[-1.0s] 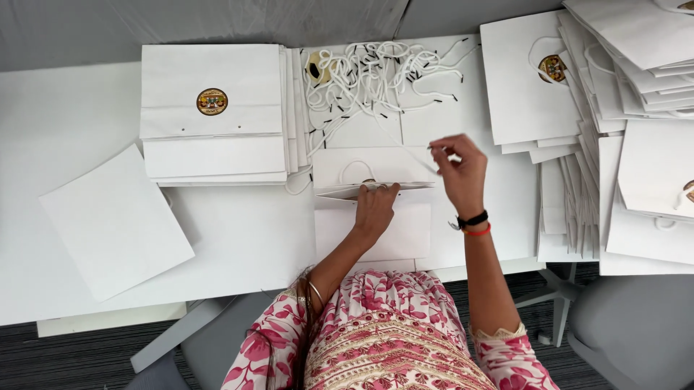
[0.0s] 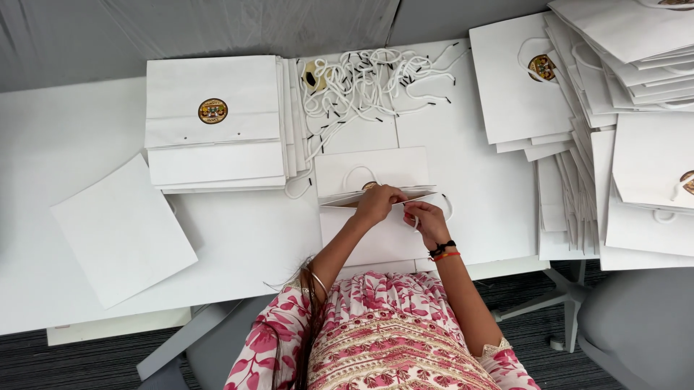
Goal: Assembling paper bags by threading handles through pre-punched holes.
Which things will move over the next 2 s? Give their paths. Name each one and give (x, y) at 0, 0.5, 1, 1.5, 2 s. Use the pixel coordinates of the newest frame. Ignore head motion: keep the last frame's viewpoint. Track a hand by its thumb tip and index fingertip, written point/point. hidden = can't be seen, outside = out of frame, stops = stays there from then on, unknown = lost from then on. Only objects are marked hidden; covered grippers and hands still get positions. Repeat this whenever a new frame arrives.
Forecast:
white paper bag with logo: (375, 200) (374, 201) (380, 197) (377, 181) (378, 181)
white cord handle: (434, 195) (431, 193) (450, 183) (391, 214) (391, 197)
left hand: (395, 198)/(404, 198) (395, 195)/(393, 193) (369, 212)/(368, 206) (357, 203)/(354, 197) (355, 196)/(359, 195)
right hand: (409, 207)/(406, 206) (410, 206)/(407, 203) (424, 200)/(413, 190) (381, 204)/(374, 214) (391, 211)/(390, 199)

